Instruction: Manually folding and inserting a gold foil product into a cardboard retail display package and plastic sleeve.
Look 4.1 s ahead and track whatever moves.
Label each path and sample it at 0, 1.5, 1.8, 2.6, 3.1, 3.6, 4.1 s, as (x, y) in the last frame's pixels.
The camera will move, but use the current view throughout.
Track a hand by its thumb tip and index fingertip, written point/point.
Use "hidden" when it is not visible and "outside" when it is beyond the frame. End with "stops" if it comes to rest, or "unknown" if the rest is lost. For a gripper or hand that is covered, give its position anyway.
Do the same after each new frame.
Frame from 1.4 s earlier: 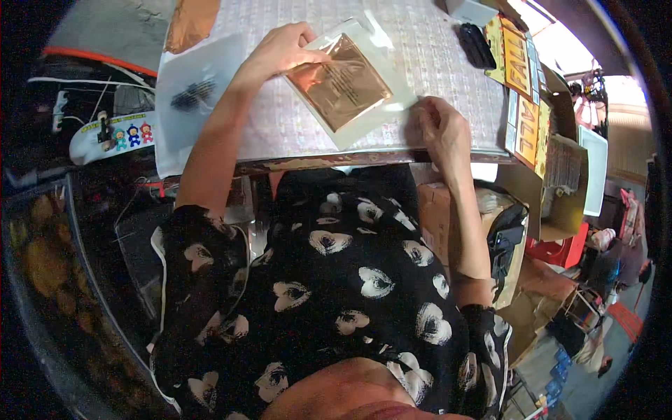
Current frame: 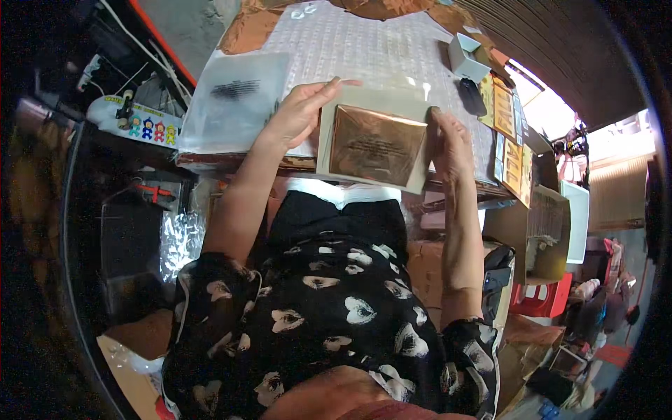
clear plastic sleeve with gold foil and card: (378, 144) (396, 192) (406, 177) (367, 120) (362, 124) (367, 130) (366, 131)
left hand: (336, 84)/(355, 85) (402, 157)/(412, 152) (391, 131)/(411, 128) (328, 78)/(331, 63) (340, 114)/(345, 92) (335, 94)/(341, 81) (336, 88)/(340, 78)
right hand: (434, 114)/(428, 113) (427, 147)/(427, 139) (503, 146)/(500, 140) (431, 256)/(436, 254) (378, 124)/(387, 89) (401, 101)/(402, 83) (402, 102)/(404, 78)

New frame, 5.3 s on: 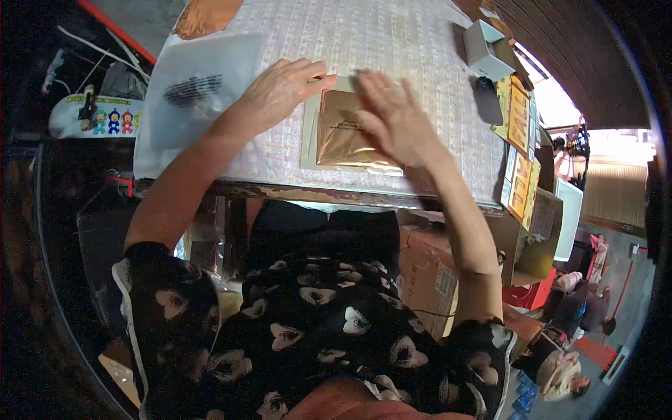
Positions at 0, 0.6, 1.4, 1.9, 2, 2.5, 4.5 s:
clear plastic sleeve with gold foil and card: (354, 126) (364, 125) (357, 112) (142, 239) (147, 234) (214, 219) hidden
left hand: (306, 89)/(330, 79) (327, 75)/(328, 67) (253, 104)/(257, 93) (134, 285)/(136, 279) (158, 281)/(160, 280) (225, 232)/(224, 231) (334, 200)/(331, 197)
right hand: (362, 114)/(364, 75) (407, 122)/(415, 88) (448, 27)/(424, 22) (277, 218)/(266, 199) (307, 240)/(297, 221) (394, 230)/(386, 220) (461, 234)/(480, 219)

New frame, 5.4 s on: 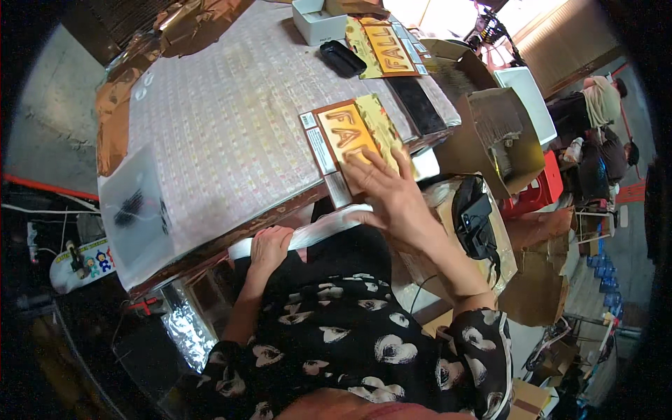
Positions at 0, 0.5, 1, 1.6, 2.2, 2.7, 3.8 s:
right hand: (367, 196)/(360, 160) (420, 67)/(422, 72) (421, 97)/(443, 84) (401, 126)/(432, 102) (399, 121)/(427, 94) (397, 110)/(427, 95) (418, 146)/(414, 158)

